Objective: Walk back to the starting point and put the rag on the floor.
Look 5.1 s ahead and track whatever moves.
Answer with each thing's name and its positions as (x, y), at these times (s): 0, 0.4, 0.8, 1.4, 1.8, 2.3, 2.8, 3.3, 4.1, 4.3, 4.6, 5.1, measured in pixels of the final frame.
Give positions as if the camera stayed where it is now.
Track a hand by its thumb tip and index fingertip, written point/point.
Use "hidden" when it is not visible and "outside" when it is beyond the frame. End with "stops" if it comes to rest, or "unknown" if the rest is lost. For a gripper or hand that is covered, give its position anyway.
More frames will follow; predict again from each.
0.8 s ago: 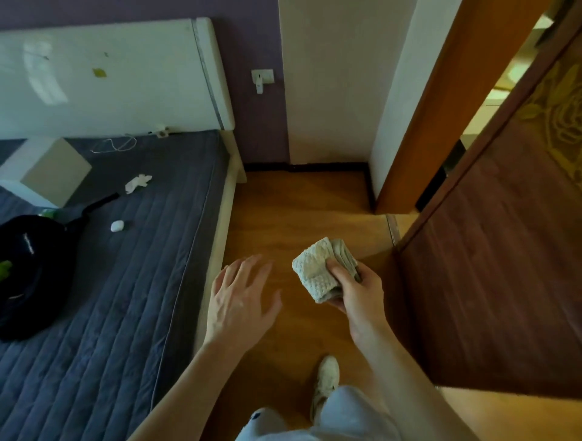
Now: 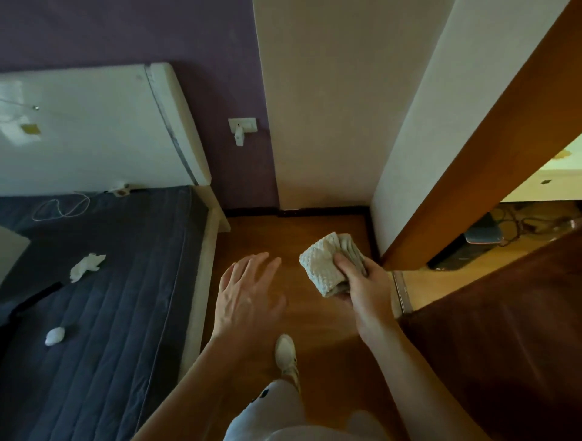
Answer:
light grey textured rag: (331, 264) (318, 169) (339, 125) (342, 137) (340, 195) (335, 224) (334, 228) (335, 232) (333, 233) (332, 236) (332, 236) (350, 227)
left hand: (285, 291)/(277, 257) (280, 190)/(276, 173) (301, 139)/(297, 130) (320, 140)/(320, 132) (331, 200)/(336, 191) (329, 229)/(334, 224) (329, 226)/(329, 218) (326, 230)/(333, 221) (326, 241)/(327, 239) (328, 239)/(329, 238) (326, 241)/(331, 234) (342, 234)/(348, 225)
right hand: (335, 256)/(337, 253) (322, 162)/(324, 163) (342, 118)/(342, 121) (345, 134)/(347, 133) (340, 193)/(340, 194) (336, 221)/(334, 222) (338, 227)/(339, 227) (342, 234)/(345, 230) (342, 242)/(341, 239) (337, 245)/(339, 243) (332, 242)/(336, 234) (345, 235)/(351, 231)

